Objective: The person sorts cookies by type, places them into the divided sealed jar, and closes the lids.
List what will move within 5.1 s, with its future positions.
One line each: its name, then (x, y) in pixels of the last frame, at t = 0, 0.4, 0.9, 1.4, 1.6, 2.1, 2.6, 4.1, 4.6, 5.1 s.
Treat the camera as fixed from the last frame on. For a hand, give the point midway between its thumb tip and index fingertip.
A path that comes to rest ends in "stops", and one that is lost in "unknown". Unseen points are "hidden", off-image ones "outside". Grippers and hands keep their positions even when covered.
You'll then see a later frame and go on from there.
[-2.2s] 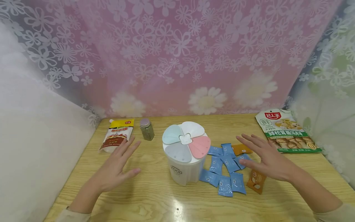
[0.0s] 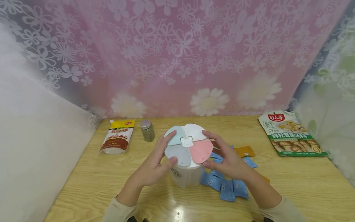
left hand: (181, 144) (175, 139) (184, 144) (184, 148) (185, 148) (180, 138) stops
right hand: (207, 148) (210, 148) (208, 147) (206, 147) (207, 147) (206, 147) (208, 146) (212, 178) (214, 184) (218, 179)

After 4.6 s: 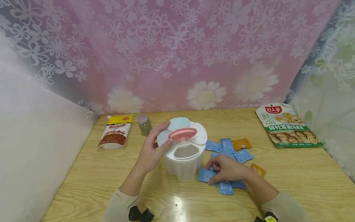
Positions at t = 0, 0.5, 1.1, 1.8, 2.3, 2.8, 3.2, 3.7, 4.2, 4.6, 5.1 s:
blue cookie packet: (208, 176) (210, 173) (214, 162) (203, 136) (188, 148) hidden hidden hidden hidden hidden hidden
right hand: (211, 176) (215, 170) (221, 160) (216, 136) (199, 147) (206, 146) (217, 143) (216, 143) (217, 142) (217, 146) (217, 147)

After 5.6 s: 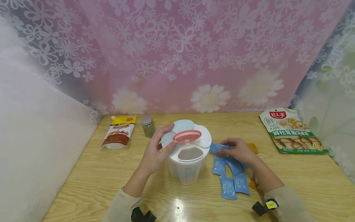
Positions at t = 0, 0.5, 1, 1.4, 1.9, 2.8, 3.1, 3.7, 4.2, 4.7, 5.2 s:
blue cookie packet: (219, 149) (222, 144) (226, 143) (231, 140) (224, 137) hidden hidden hidden hidden hidden hidden
right hand: (222, 147) (225, 144) (231, 143) (237, 140) (230, 139) (204, 151) (206, 150) (221, 151) (225, 151) (222, 154) (220, 162)

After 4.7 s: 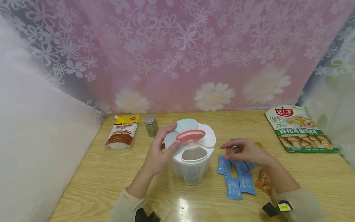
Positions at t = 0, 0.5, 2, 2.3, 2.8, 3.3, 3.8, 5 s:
blue cookie packet: (224, 166) (224, 166) (229, 159) (231, 160) (226, 153) (205, 143) hidden hidden
right hand: (227, 153) (225, 161) (230, 153) (234, 153) (233, 148) (214, 143) (205, 153) (228, 162)

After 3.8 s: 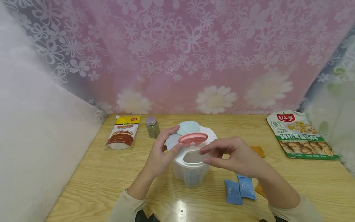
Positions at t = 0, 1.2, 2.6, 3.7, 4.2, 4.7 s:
blue cookie packet: (234, 192) (234, 192) (234, 192) (232, 193) (232, 188) (229, 180)
right hand: (207, 157) (230, 166) (235, 180) (232, 189) (234, 183) (235, 174)

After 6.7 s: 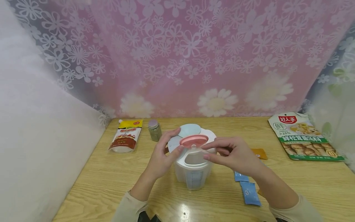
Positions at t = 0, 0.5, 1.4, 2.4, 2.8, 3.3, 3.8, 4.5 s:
blue cookie packet: (241, 176) (241, 176) (241, 176) (241, 176) (241, 176) (242, 171) (243, 169) (242, 160)
right hand: (208, 153) (224, 154) (238, 161) (243, 168) (242, 170) (243, 167) (244, 164) (246, 157)

